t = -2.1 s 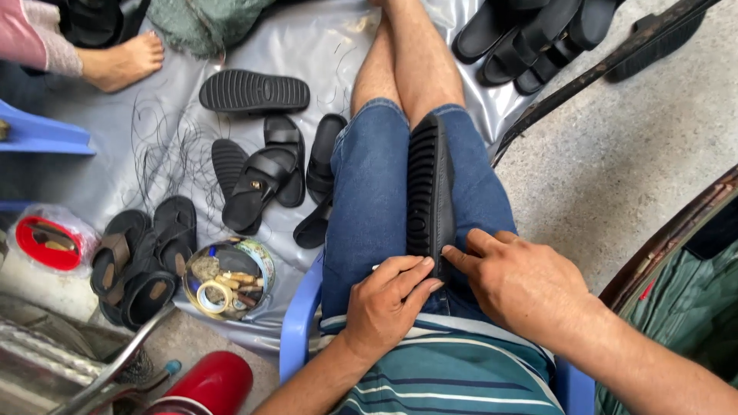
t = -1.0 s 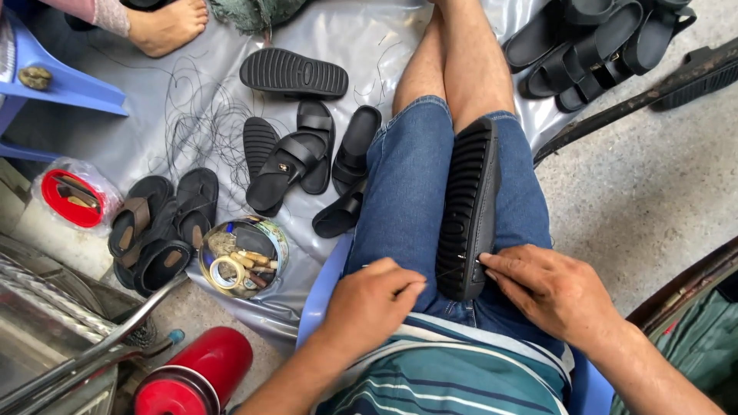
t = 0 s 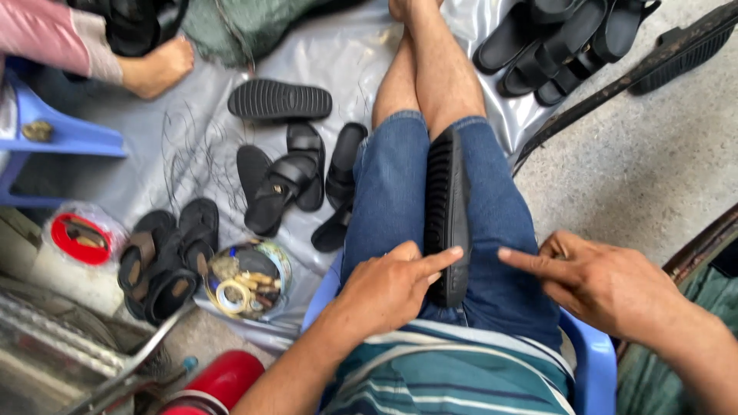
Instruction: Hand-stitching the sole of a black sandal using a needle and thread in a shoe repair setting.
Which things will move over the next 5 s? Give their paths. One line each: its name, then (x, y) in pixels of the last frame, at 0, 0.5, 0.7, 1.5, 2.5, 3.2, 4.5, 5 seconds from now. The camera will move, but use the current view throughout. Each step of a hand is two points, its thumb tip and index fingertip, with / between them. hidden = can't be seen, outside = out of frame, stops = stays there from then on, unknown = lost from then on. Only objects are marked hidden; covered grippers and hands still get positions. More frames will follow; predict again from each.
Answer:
black sandal with ribbed sole: (446, 217) (451, 209) (451, 208) (453, 212) (455, 210) (434, 222) (437, 230) (436, 232)
stitching awl needle: (482, 267) (503, 273) (495, 260) hidden (502, 267) (488, 284) (451, 284) (452, 287)
black stitching thread: (470, 278) (472, 277) (470, 261) (558, 230) (468, 259) hidden hidden hidden
left hand: (427, 275)/(457, 249) (463, 272)/(467, 266) (460, 266)/(462, 263) (449, 302)/(451, 285) (432, 271)/(448, 256) (417, 307)/(400, 248) (439, 323)/(425, 293) (441, 326)/(430, 302)
right hand: (543, 290)/(498, 252) (514, 289)/(487, 243) (478, 271)/(467, 240) (724, 167)/outside (479, 266)/(474, 260) (464, 287)/(463, 286) (488, 303)/(451, 280) (483, 311)/(454, 285)

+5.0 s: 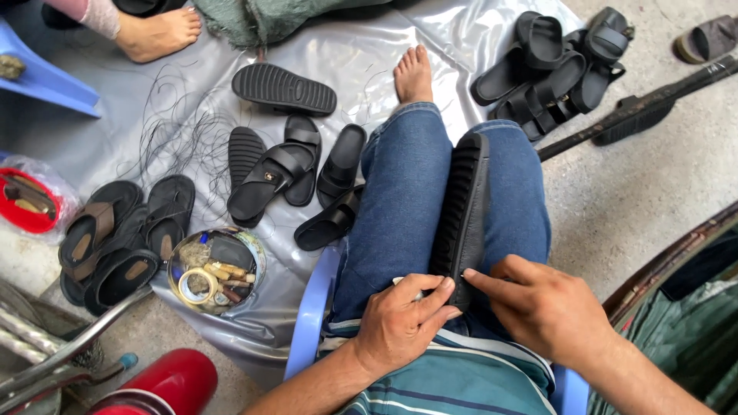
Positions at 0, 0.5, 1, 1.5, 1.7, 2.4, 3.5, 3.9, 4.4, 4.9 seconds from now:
black sandal with ribbed sole: (461, 219) (465, 219) (465, 225) (474, 228) (476, 228) (478, 226) (470, 229) stops
stitching awl needle: (466, 276) (466, 273) (470, 274) (511, 273) (525, 273) (518, 308) (510, 280) (515, 263) (514, 272) (479, 275)
black stitching thread: hidden hidden hidden hidden (504, 281) (484, 289) (490, 283) (481, 263) (477, 273) hidden
left hand: (456, 309)/(451, 284) (453, 306)/(458, 282) (451, 287)/(459, 277) (453, 292)/(483, 265) (492, 302)/(488, 258) (476, 314)/(477, 308) (438, 294)/(442, 273) (475, 366)/(451, 346) (426, 289)/(452, 261) (445, 286)/(441, 264)
right hand: (493, 300)/(469, 273) (486, 288)/(477, 273) (494, 302)/(475, 273) (534, 314)/(498, 269) (552, 308)/(519, 267) (500, 308)/(502, 312) (507, 293)/(505, 265) (488, 262)/(483, 257) (492, 274)/(485, 270) (513, 295)/(481, 271)

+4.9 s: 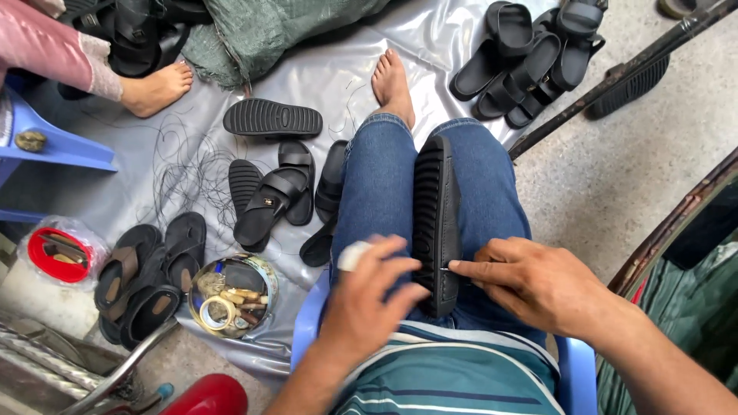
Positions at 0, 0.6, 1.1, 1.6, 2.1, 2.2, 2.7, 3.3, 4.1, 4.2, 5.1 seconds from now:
stitching awl needle: (450, 269) (452, 267) (452, 267) (452, 265) (439, 262) (441, 263) (450, 261) (457, 266) (473, 269) (475, 269) (486, 263)
left hand: (415, 284)/(409, 263) (441, 295)/(432, 270) (440, 295)/(431, 270) (436, 292)/(437, 272) (432, 290)/(429, 269) (435, 290)/(433, 269) (412, 288)/(424, 285) (415, 285)/(456, 252) (445, 269)/(449, 267) (443, 281)/(445, 277) (412, 289)/(420, 280)
right hand: (486, 284)/(451, 265) (489, 279)/(449, 263) (493, 282)/(449, 262) (482, 283)/(453, 261) (461, 268)/(447, 262) (459, 267)/(452, 261) (475, 280)/(454, 259) (483, 293)/(453, 259) (472, 274)/(477, 283) (468, 283)/(489, 291) (476, 267)/(473, 259)

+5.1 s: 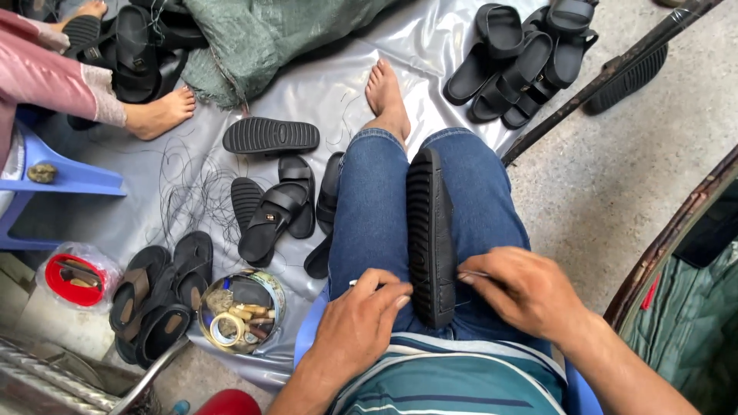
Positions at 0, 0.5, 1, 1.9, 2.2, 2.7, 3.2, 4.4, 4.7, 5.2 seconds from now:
stitching awl needle: (475, 273) (494, 272) (467, 252) (449, 270) (450, 270) (441, 269) (441, 266) (443, 269) (448, 272) (433, 269)
left hand: (403, 303)/(412, 293) (431, 317)/(427, 265) (306, 256)/(321, 255) (439, 299)/(429, 277) (438, 299)/(428, 277) (432, 296)/(426, 278) (440, 298)/(432, 277) (444, 309)/(431, 279) (441, 309)/(428, 282) (426, 308)/(418, 281)
right hand: (465, 279)/(462, 270) (468, 273)/(453, 265) (496, 286)/(466, 253) (488, 285)/(445, 267) (487, 287)/(446, 267) (471, 278)/(440, 267) (461, 274)/(448, 266) (469, 281)/(448, 265) (480, 287)/(449, 269) (456, 282)/(433, 268)

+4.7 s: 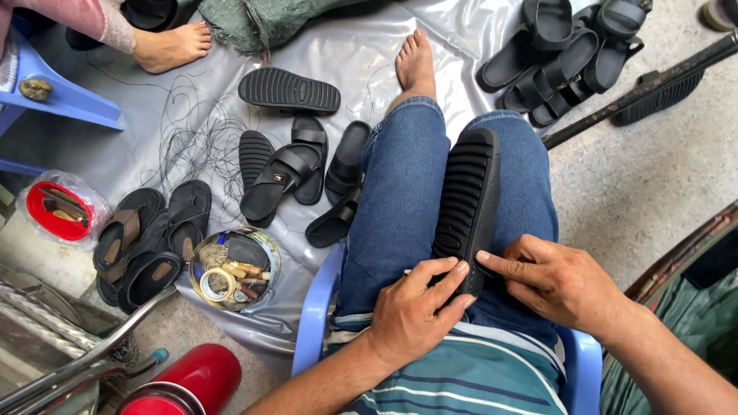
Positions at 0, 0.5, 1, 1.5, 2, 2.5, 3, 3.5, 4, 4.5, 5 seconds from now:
stitching awl needle: (476, 259) (465, 254) (477, 255) (475, 254) (501, 257) (529, 259) (546, 277) (524, 253) (524, 242) (538, 261) (483, 249)
black stitching thread: hidden hidden hidden hidden (484, 263) (501, 259) (485, 288) (494, 260) (482, 240) (496, 264) (493, 272)
left hand: (469, 295)/(462, 266) (454, 292)/(451, 264) (426, 282)/(434, 270) (446, 256)/(448, 237) (471, 275)/(484, 238) (489, 265)/(489, 266) (470, 298)/(471, 295) (440, 273)/(453, 259) (466, 295)/(462, 241) (341, 217)/(348, 229) (475, 283)/(464, 255)
right hand: (507, 279)/(480, 257) (486, 271)/(466, 253) (496, 273)/(485, 252) (494, 276)/(481, 250) (573, 284)/(538, 237) (516, 280)/(507, 234) (529, 282)/(524, 285) (509, 259)/(507, 250) (492, 241)/(488, 235) (533, 291)/(508, 250) (520, 269)/(484, 244)

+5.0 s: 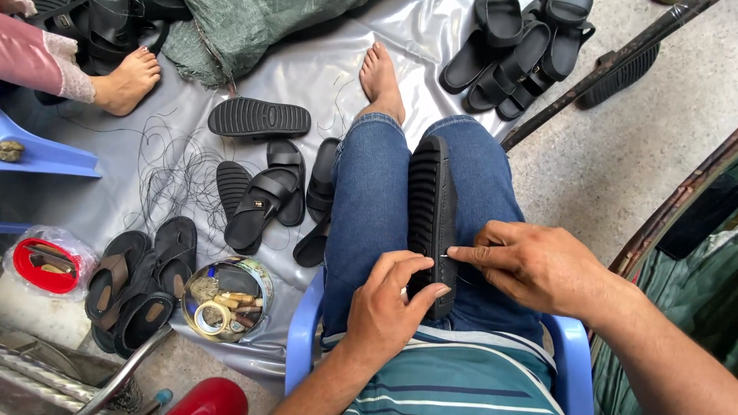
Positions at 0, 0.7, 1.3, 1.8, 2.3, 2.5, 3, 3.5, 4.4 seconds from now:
stitching awl needle: (449, 255) (450, 256) (440, 255) (438, 254) (448, 256) (449, 256) (440, 255) (441, 254) (500, 250)
black stitching thread: (460, 277) hidden hidden hidden (437, 282) (439, 283) (438, 281) (428, 259) (456, 277)
left hand: (444, 290)/(430, 264) (441, 288)/(431, 262) (431, 286)/(424, 264) (425, 293)/(423, 268) (422, 294)/(428, 286) (430, 291)/(432, 283) (432, 288)/(430, 278) (421, 270)/(425, 256) (416, 271)/(444, 242)
right hand: (486, 270)/(448, 250) (481, 277)/(450, 251) (465, 266)/(441, 253) (455, 263)/(448, 251) (475, 273)/(449, 252) (479, 276)/(448, 253) (460, 263)/(441, 250) (461, 267)/(444, 251) (525, 284)/(483, 243)

